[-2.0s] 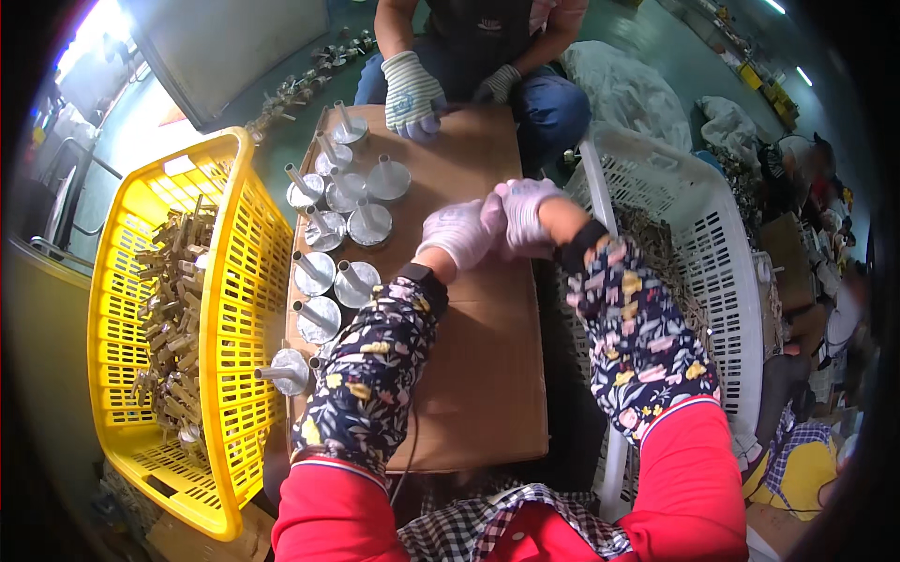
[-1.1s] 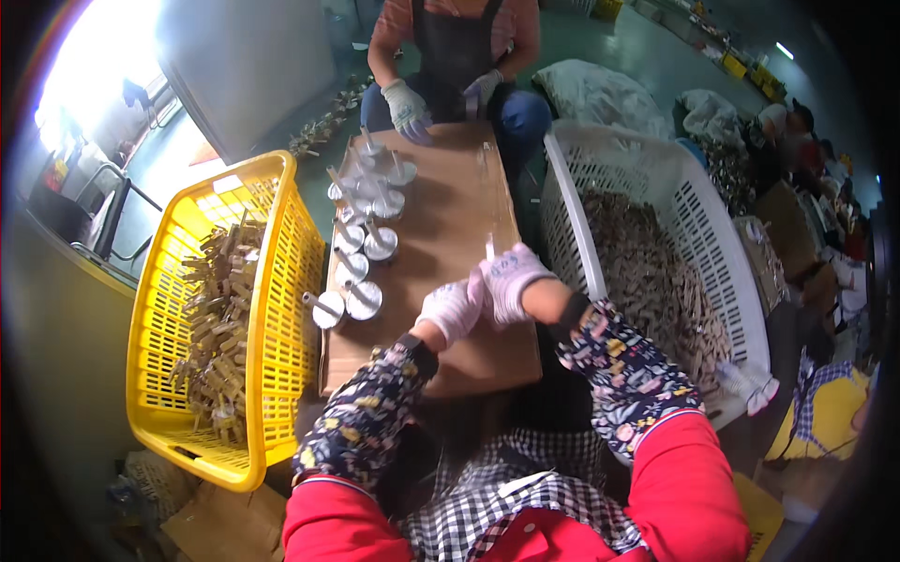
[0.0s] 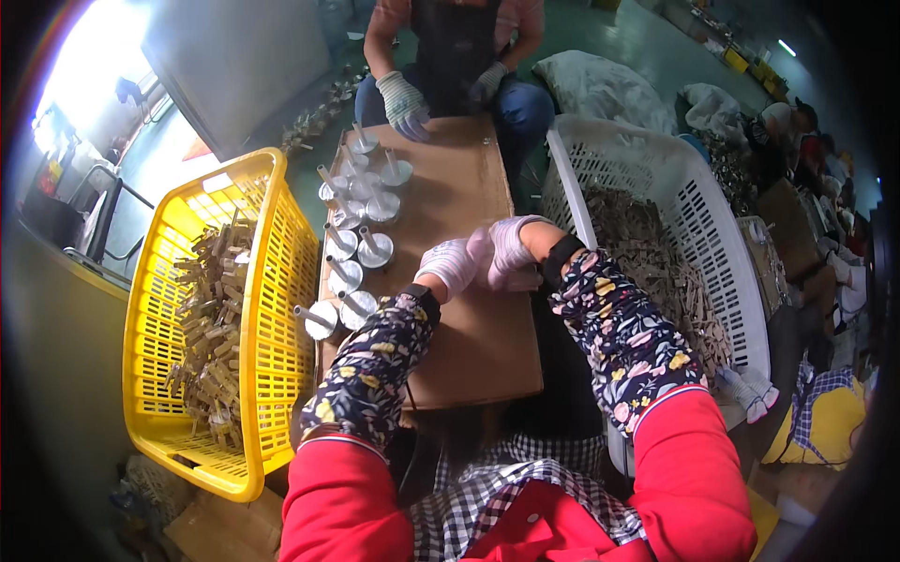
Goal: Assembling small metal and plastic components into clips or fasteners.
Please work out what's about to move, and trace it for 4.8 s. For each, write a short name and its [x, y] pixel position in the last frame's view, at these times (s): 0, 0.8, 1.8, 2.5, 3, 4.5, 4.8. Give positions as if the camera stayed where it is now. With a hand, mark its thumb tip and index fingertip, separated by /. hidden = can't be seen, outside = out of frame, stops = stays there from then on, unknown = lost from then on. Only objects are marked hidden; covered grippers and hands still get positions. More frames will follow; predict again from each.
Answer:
metal spindle holder ringed with beige clips: hidden hidden hidden [485, 168] [492, 162] [484, 376] [467, 390]
left hand: [484, 235]/[475, 249] [483, 169]/[477, 188] [484, 163]/[476, 178] [481, 141]/[476, 157] [478, 134]/[475, 154] [455, 408]/[447, 413] [438, 417]/[436, 425]
right hand: [501, 289]/[503, 262] [495, 207]/[497, 194] [504, 204]/[500, 183] [499, 169]/[494, 142] [503, 178]/[499, 140] [550, 334]/[487, 336] [523, 431]/[489, 449]

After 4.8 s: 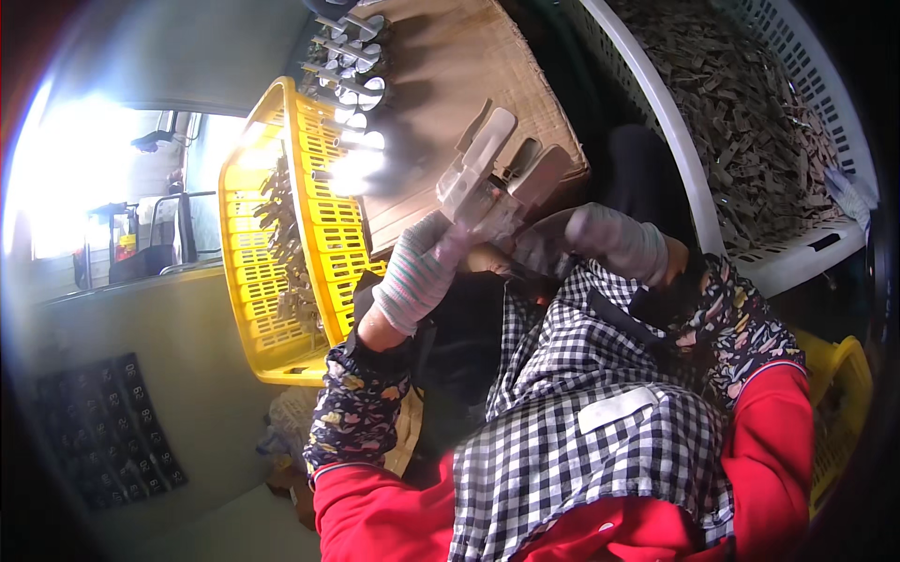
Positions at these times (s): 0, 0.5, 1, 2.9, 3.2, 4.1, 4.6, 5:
metal spindle holder ringed with beige clips: [495, 185] [441, 194] [412, 252] [452, 223] [458, 208] [428, 202] [362, 211] hidden
left hand: [464, 225]/[473, 238] [428, 240]/[446, 244] [420, 294]/[443, 313] [406, 296]/[412, 165] [413, 279]/[407, 157] [467, 271]/[491, 238] [343, 272]/[389, 200] [282, 258]/[289, 249]
right hand: [565, 220]/[537, 256] [547, 251]/[538, 250] [492, 227]/[486, 224] [489, 275]/[452, 184] [442, 265]/[449, 173] [426, 286]/[418, 200] [410, 216]/[412, 203] [509, 210]/[504, 191]

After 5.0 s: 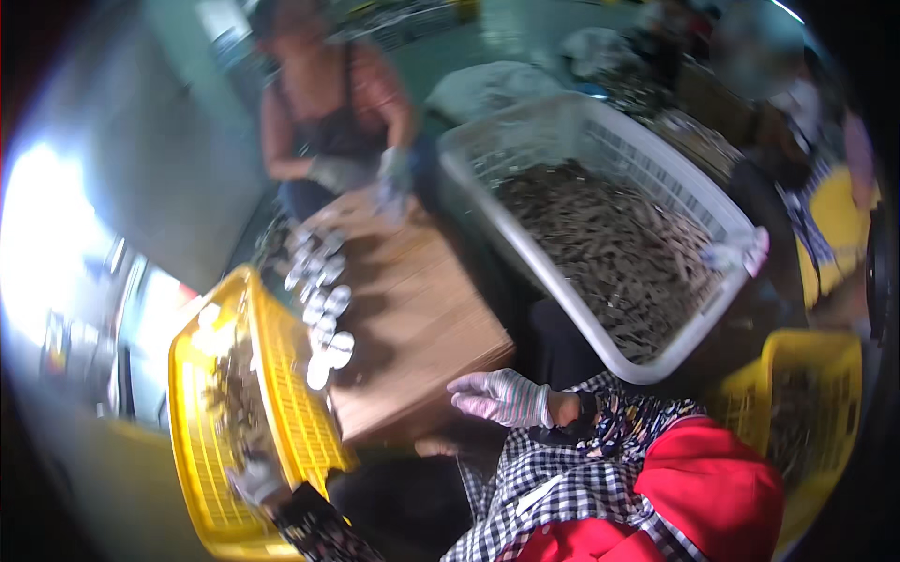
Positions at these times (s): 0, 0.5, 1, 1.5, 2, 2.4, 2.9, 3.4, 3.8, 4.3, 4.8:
beige plastic clip: hidden hidden hidden hidden hidden hidden hidden hidden [621, 235] [492, 327] [488, 335]
left hand: [242, 450]/[245, 443] [360, 304]/[372, 302] [367, 269]/[399, 266] [372, 213]/[409, 226] [394, 217]/[400, 225] [395, 283]/[407, 292] [469, 381]/[480, 387] [498, 374]/[509, 381] [504, 369]/[514, 375] [509, 364]/[522, 368] [511, 363]/[524, 371]
right hand: [462, 404]/[453, 391] [572, 377]/[580, 339] [606, 400]/[618, 356] [612, 399]/[626, 357] [599, 405]/[611, 367] [595, 396]/[609, 358] [628, 309]/[623, 304] [615, 289]/[612, 284] [632, 235]/[636, 236] [514, 308]/[513, 311] [503, 317]/[507, 320]

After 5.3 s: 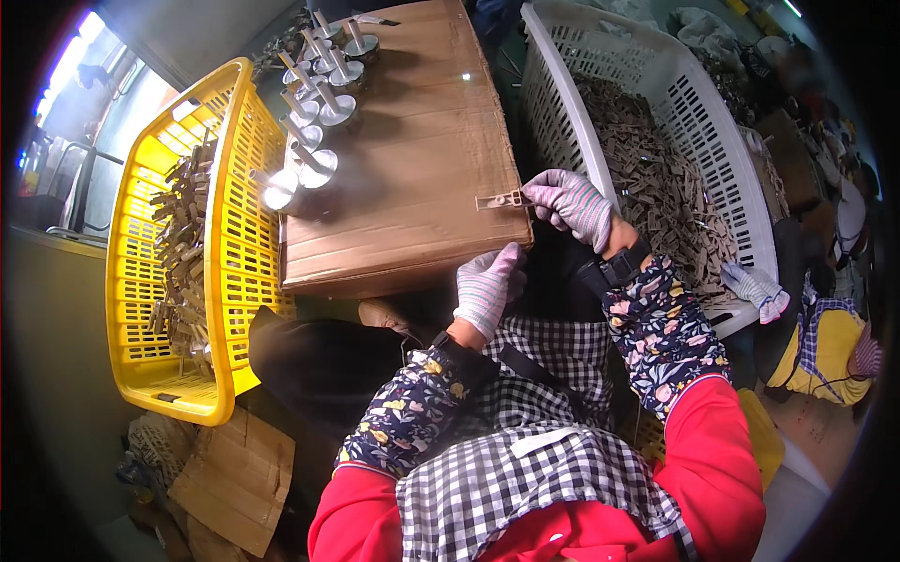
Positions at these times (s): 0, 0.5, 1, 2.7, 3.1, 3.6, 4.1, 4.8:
beige plastic clip: hidden hidden hidden hidden [664, 238] [640, 250] [639, 258] [612, 186]
left hand: [514, 244]/[521, 258] [516, 245]/[521, 259] [516, 246]/[524, 260] [514, 240]/[519, 255] [483, 243]/[490, 257] [492, 245]/[499, 259] [495, 244]/[501, 257] [513, 245]/[522, 256]
right hand: [530, 188]/[530, 193] [524, 193]/[526, 197] [525, 197]/[529, 199] [606, 257]/[604, 255] [629, 256]/[629, 255] [616, 275]/[612, 268] [611, 271]/[609, 279] [621, 195]/[612, 196]

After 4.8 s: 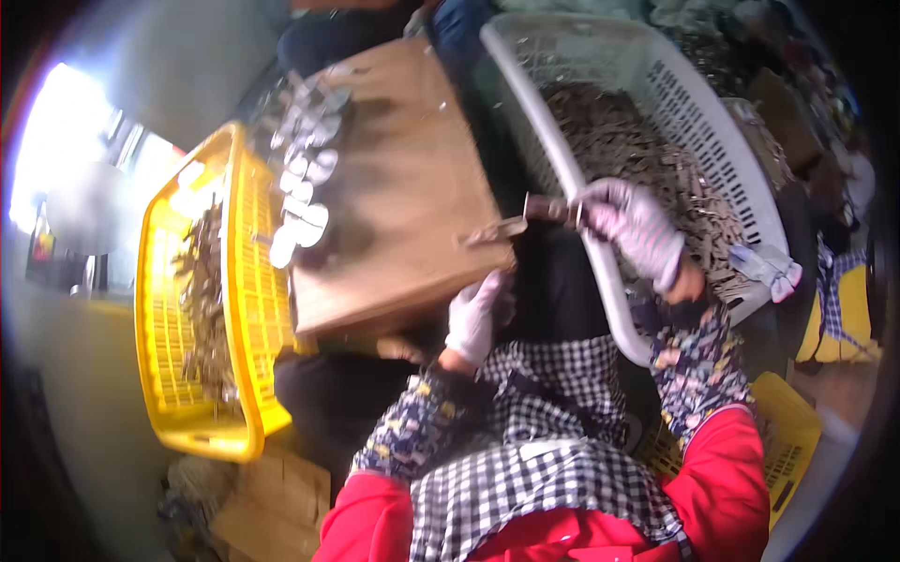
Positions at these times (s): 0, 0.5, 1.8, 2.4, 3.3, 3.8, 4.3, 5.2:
beige plastic clip: [553, 211] [475, 209] [473, 214] [482, 214] stops
beige plastic clip: hidden hidden hidden hidden hidden [639, 165] [469, 180] [466, 193]
right hand: [584, 209]/[577, 211] [495, 199]/[498, 199] [495, 206]/[499, 202] [634, 156]/[634, 158] [607, 201]/[619, 197] [636, 183]/[640, 177] [495, 172]/[494, 172] [485, 183]/[487, 180]

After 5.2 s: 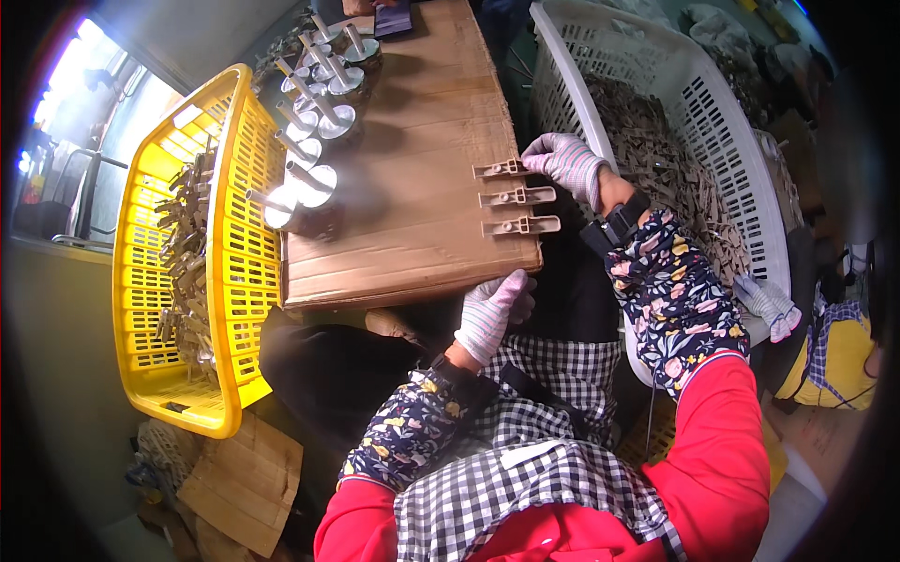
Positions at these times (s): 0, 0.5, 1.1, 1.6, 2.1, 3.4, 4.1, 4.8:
left hand: [521, 274]/[530, 286] [512, 272]/[519, 284] [510, 275]/[518, 287] [518, 273]/[526, 283] [522, 276]/[532, 289] [514, 275]/[520, 288] [505, 272]/[511, 282] [506, 275]/[511, 287]
right hand: [524, 162]/[525, 160] [655, 134]/[651, 136] [641, 239]/[640, 218] [682, 205]/[681, 199] [524, 132]/[523, 131] [663, 191]/[661, 194] [629, 217]/[640, 206] [603, 191]/[606, 177]

